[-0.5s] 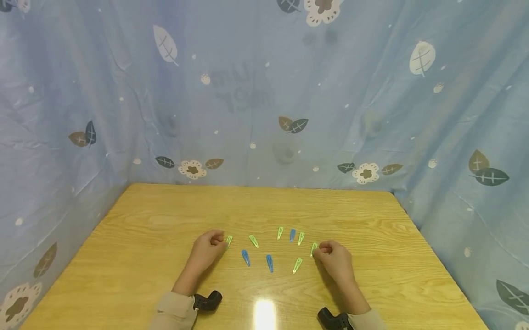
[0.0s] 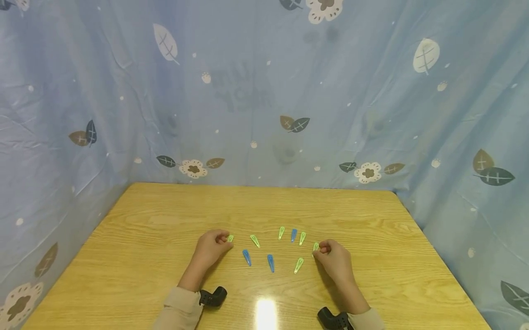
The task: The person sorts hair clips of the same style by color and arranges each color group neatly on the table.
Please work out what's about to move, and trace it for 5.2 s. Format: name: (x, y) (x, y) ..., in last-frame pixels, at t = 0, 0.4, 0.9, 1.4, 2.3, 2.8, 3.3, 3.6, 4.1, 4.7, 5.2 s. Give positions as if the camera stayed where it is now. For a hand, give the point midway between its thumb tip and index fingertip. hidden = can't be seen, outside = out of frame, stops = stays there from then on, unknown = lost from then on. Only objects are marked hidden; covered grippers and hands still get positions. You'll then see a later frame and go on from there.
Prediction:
green snap hair clip: (231, 239) (230, 238) (230, 236) (229, 237) (228, 235) (227, 234) (225, 228) (227, 222) (239, 213) (243, 212) (244, 212)
left hand: (231, 241) (231, 241) (230, 239) (230, 238) (229, 236) (228, 234) (225, 228) (228, 221) (239, 212) (244, 210) (246, 211)

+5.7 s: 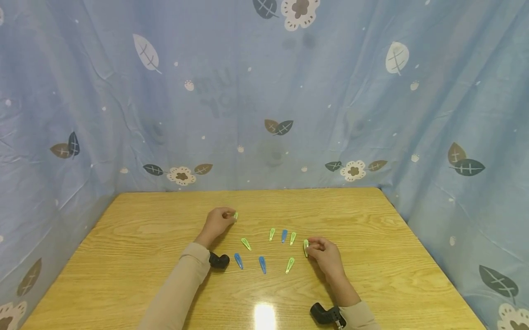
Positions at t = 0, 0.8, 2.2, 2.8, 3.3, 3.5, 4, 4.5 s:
green snap hair clip: (306, 247) (306, 246) (285, 227) (256, 217) (242, 214) stops
right hand: (309, 246) (309, 245) (287, 227) (257, 215) (244, 214) stops

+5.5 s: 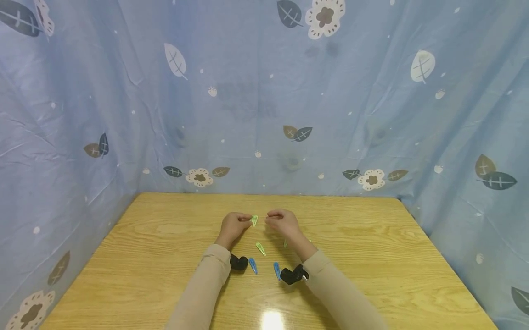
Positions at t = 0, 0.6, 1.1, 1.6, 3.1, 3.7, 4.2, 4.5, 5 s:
green snap hair clip: (308, 244) (308, 244) (308, 244) (308, 244) (311, 241) (311, 240) (311, 237) (309, 235) (288, 234)
right hand: (268, 218) (300, 227) (310, 239) (313, 245) (312, 243) (313, 240) (314, 236) (312, 236) (291, 233)

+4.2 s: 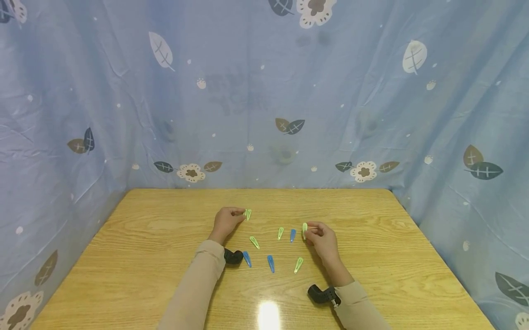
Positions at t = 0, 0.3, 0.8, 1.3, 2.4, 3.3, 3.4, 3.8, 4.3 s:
green snap hair clip: (304, 230) (302, 228) (282, 228) (266, 218) (255, 213) stops
right hand: (307, 230) (305, 229) (284, 227) (268, 217) (256, 213) stops

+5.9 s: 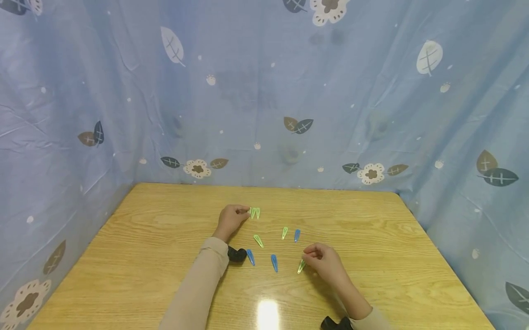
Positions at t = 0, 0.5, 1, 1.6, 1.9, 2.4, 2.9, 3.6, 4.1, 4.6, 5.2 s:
green snap hair clip: (302, 266) (302, 265) (304, 264) (305, 263) (306, 262) (305, 258) (303, 250) (279, 228) (269, 217) (265, 214) (263, 214)
right hand: (304, 257) (304, 266) (304, 268) (306, 265) (306, 262) (307, 256) (305, 249) (281, 227) (270, 215) (266, 213) (264, 214)

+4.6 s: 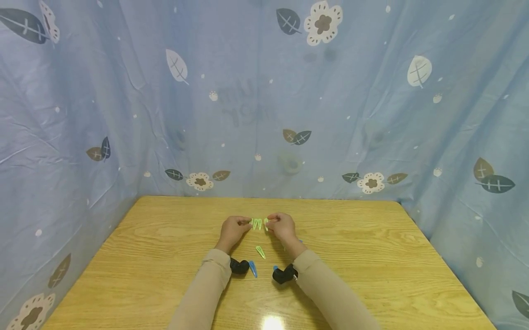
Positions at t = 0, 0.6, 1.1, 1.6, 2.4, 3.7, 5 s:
green snap hair clip: (260, 251) (260, 251) (260, 251) (260, 251) (260, 251) (259, 250) (261, 240)
right hand: (267, 223) (266, 223) (266, 223) (266, 223) (265, 227) (260, 251) (263, 240)

